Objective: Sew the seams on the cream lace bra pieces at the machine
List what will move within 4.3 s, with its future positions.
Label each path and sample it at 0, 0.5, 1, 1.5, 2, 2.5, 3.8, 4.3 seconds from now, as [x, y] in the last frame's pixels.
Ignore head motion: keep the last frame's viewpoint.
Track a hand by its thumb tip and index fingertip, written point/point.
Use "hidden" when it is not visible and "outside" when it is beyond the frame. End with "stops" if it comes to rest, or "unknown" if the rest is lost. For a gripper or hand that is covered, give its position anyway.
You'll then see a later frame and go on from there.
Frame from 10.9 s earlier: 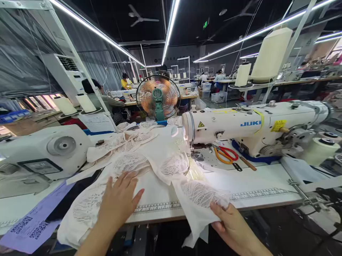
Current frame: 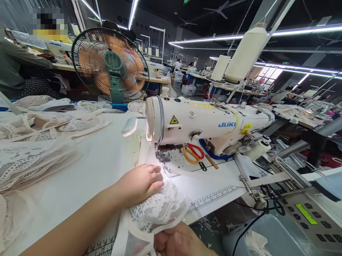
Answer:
cream lace bra piece: [152, 206] [147, 204] [143, 200] [138, 197] [132, 199] [133, 198] [133, 186] [132, 180]
left hand: [162, 181]/[160, 185] [160, 178]/[161, 176] [162, 177]/[161, 169] [155, 179]/[154, 163] [145, 184]/[154, 168] unknown
right hand: [176, 241]/[141, 238] [163, 234]/[139, 215] [155, 221]/[136, 213] [150, 217]/[135, 201] [171, 179]/[164, 178] [165, 184]/[166, 187] [165, 173]/[163, 174] [166, 174]/[163, 176]

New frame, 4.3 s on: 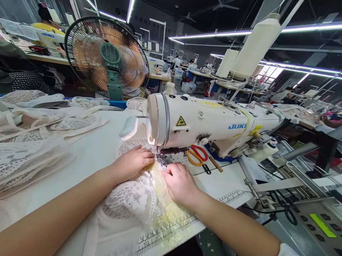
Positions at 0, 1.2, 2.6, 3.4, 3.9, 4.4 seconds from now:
cream lace bra piece: [131, 185] [139, 197] [144, 191] [146, 181] [148, 172] [146, 167]
left hand: [144, 163]/[155, 164] [143, 175]/[148, 174] [151, 164]/[153, 165] [138, 207]/[145, 169] [132, 186]/[142, 156] [132, 169]/[139, 146]
right hand: [168, 179]/[165, 180] [155, 203]/[162, 214] [161, 191]/[167, 200] [167, 193]/[162, 186] [165, 188]/[160, 172] [161, 184]/[159, 167]

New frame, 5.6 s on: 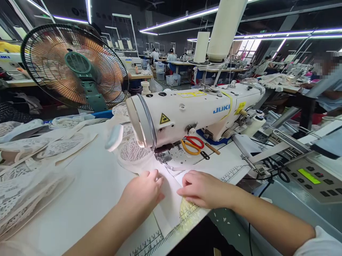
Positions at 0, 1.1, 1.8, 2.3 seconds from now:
cream lace bra piece: [143, 162] [138, 152] [136, 151] [135, 150]
left hand: [157, 192]/[158, 184] [140, 165]/[142, 167] [159, 178]/[161, 179] [159, 178]/[162, 176]
right hand: [187, 199]/[183, 199] [171, 183]/[165, 173] [169, 184]/[165, 174] [168, 184]/[165, 173]

